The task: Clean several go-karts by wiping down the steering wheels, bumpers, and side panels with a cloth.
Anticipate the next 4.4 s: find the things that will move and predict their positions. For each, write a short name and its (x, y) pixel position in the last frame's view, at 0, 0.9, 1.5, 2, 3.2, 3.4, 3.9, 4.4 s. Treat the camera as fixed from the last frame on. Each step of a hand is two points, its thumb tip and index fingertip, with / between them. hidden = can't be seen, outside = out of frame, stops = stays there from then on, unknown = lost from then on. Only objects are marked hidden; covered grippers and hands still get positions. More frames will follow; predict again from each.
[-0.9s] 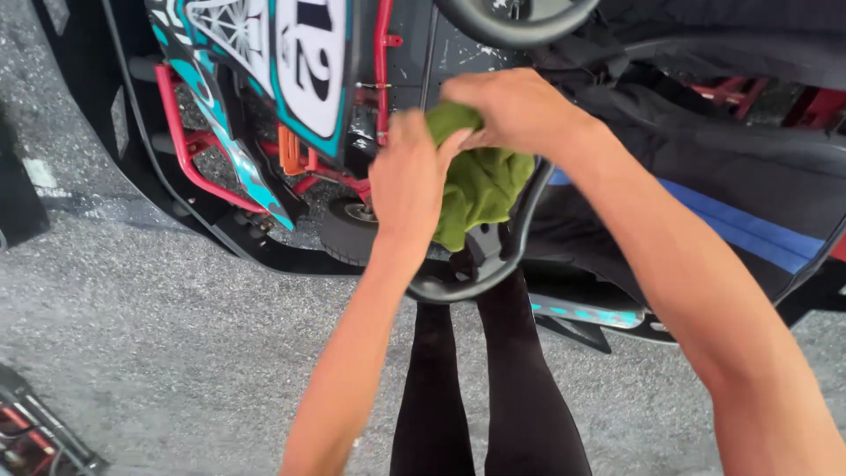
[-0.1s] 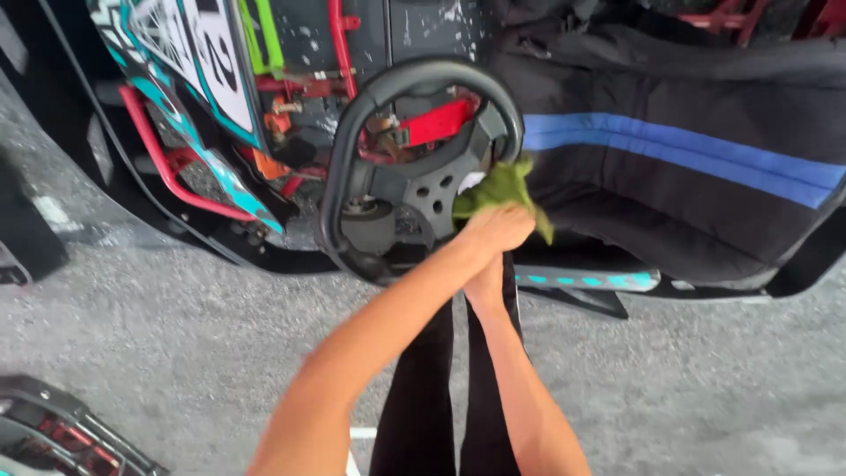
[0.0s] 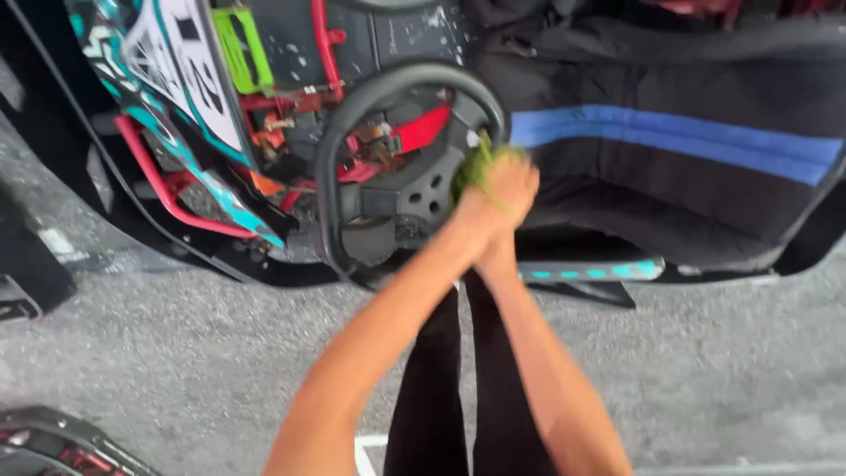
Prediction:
green cloth: (481, 172) (492, 183) (414, 262) (392, 190) (353, 430) outside outside outside
black go-kart steering wheel: (412, 178) (434, 167) (429, 175) (425, 176) (433, 213) stops
left hand: (525, 184)/(522, 173) (417, 338)/(412, 328) (417, 266)/(400, 247) (378, 110)/(350, 95) outside/(342, 449) outside outside outside
right hand: (469, 215)/(481, 186) (476, 233)/(464, 222) (393, 327)/(390, 316) (469, 292)/(459, 274) (399, 455)/(390, 426) outside outside outside

